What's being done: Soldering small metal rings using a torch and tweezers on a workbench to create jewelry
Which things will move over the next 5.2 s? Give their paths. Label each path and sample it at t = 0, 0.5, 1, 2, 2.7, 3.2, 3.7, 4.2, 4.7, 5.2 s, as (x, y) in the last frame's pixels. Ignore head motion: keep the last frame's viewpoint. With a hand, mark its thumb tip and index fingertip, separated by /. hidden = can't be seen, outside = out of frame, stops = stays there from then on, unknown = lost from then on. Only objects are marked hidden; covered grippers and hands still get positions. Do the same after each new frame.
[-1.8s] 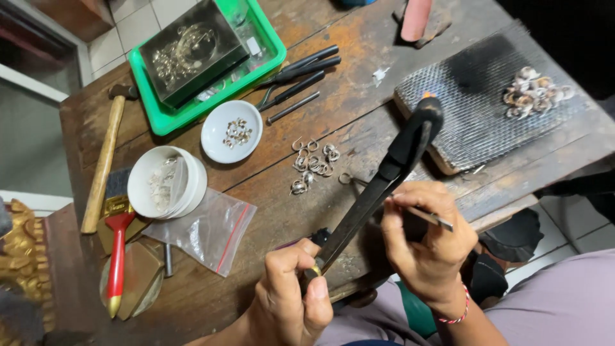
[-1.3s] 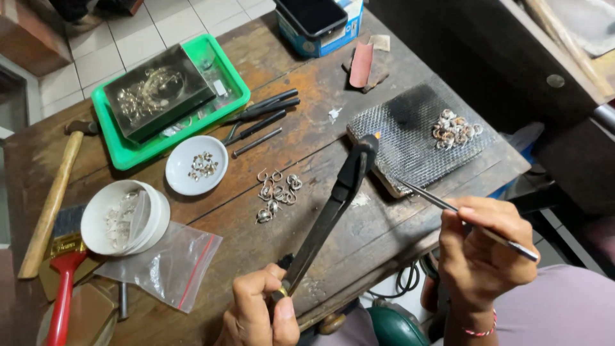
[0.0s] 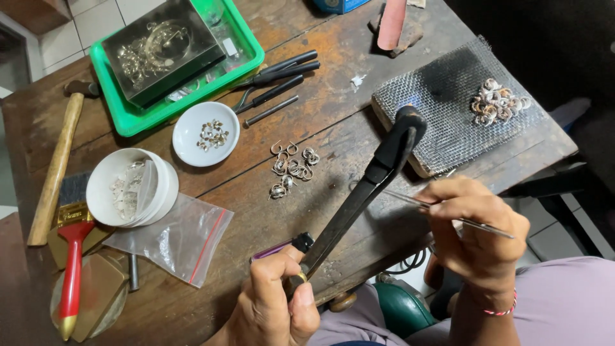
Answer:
black soldering torch: (357, 200) (362, 197) (373, 204) (372, 204) (374, 206) (371, 204) (375, 208) (362, 199) (361, 197) (374, 207)
metal tweezers: (442, 211) (514, 169) (546, 172) (512, 176) (543, 154) (525, 159) (535, 154) (538, 160) (523, 160) (536, 165)
small metal ring: (355, 185) (438, 123) stops
right hand: (432, 215)/(436, 214) (491, 162)/(525, 170) (531, 160)/(559, 177) (501, 168)/(524, 180) (534, 145)/(564, 154) (509, 149)/(540, 159) (521, 145)/(551, 154) (524, 152)/(557, 160) (509, 152)/(541, 161) (523, 157)/(558, 166)

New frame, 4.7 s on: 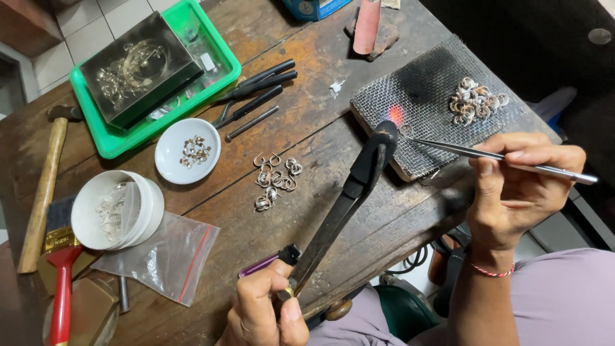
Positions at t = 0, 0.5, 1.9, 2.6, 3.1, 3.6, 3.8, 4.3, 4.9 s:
black soldering torch: (342, 206) (356, 215) (347, 209) (358, 214) (352, 210) (362, 217) (360, 215) (360, 215) (342, 207)
metal tweezers: (502, 160) (514, 164) (508, 157) stops
right hand: (487, 152)/(519, 159) (500, 157)/(536, 164) (496, 152)/(523, 157) stops

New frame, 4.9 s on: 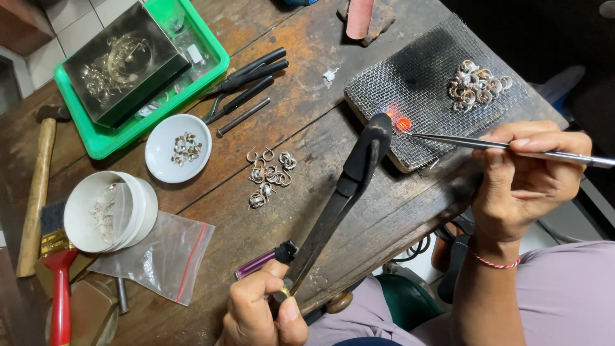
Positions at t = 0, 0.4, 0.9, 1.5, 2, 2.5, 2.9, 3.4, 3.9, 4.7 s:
black soldering torch: (336, 204) (350, 208) (350, 208) (349, 206) (349, 207) (312, 196) (325, 204) (329, 203) stops
metal tweezers: (512, 148) (513, 149) (512, 150) (510, 149) (509, 150) (506, 158) (441, 205) (459, 204) (478, 211) (472, 172)
left hand: (288, 299)/(275, 280) (298, 301)/(282, 278) (296, 303)/(284, 279) (293, 303)/(285, 279) (294, 302)/(285, 282) (268, 310)/(252, 291) (272, 315)/(259, 291) (277, 310)/(265, 282) (282, 301)/(270, 276) (282, 300)/(271, 277)
right hand: (497, 139)/(525, 149) (496, 142)/(523, 149) (497, 142)/(522, 150) (497, 142)/(523, 150) (496, 142)/(523, 152) (501, 151)/(529, 159) (423, 200)/(444, 205) (443, 201)/(474, 207) (471, 208)/(494, 217) (457, 165)/(475, 174)

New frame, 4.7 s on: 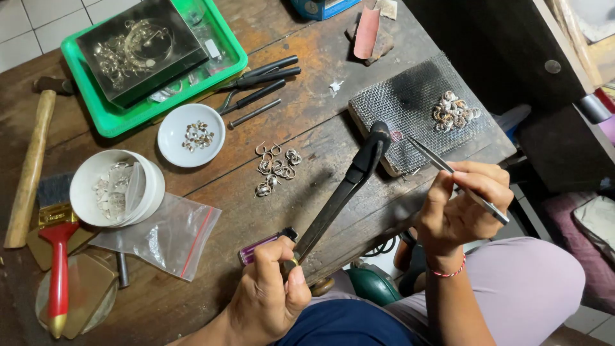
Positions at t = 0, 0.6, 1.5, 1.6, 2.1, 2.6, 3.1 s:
black soldering torch: (341, 192) (327, 197) (333, 189) (333, 187) (335, 194) (319, 185) (321, 186)
metal tweezers: (457, 179) (486, 185) (497, 189) (507, 192) (480, 174) (468, 168) (477, 173)
left hand: (296, 273)/(286, 254) (283, 264)/(282, 258) (296, 268)/(283, 249) (295, 267)/(284, 249) (296, 274)/(284, 250) (288, 270)/(274, 251) (290, 273)/(273, 255)
right hand: (447, 173)/(459, 181) (478, 187)/(487, 188) (492, 186)/(500, 189) (499, 186)/(515, 194) (471, 169)/(488, 176) (458, 162)/(474, 166) (465, 166)/(483, 175)

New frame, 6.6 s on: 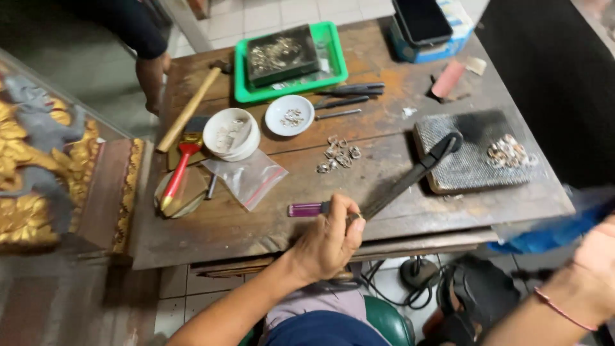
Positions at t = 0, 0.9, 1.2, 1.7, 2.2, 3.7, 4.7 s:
black soldering torch: (408, 179) (388, 171) (387, 171) (382, 172) (387, 174) (389, 183) (396, 197)
metal tweezers: hidden (534, 247) (514, 245) (581, 206) (548, 210) stops
left hand: (359, 223)/(354, 212) (329, 212)/(329, 197) (331, 213)/(328, 197) (331, 213)/(326, 197) (343, 218)/(334, 211) (357, 235)/(347, 221) (357, 253)/(347, 232)

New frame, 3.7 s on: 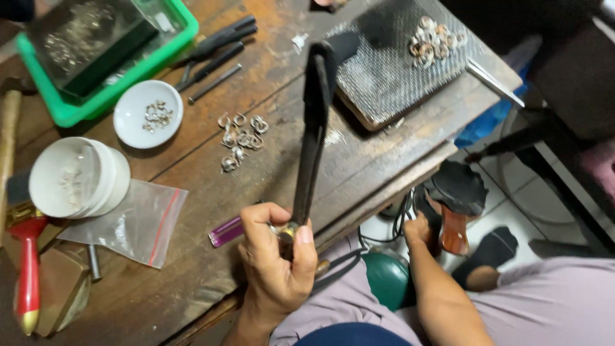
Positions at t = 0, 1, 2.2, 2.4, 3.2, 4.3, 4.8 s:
black soldering torch: (312, 142) (332, 152) (357, 141) stops
dark fuel canister with hoses: (396, 205) (396, 205) (390, 226) (390, 227) (388, 229) hidden (391, 223)
left hand: (303, 232)/(284, 218) (319, 242)/(294, 226) (336, 234)/(313, 220) (337, 236)/(314, 221) (337, 240)/(316, 227) (336, 241)/(314, 233) (336, 237)/(314, 226)
right hand: (410, 221)/(418, 210) (391, 212)/(393, 223) (383, 220)/(390, 225) stops

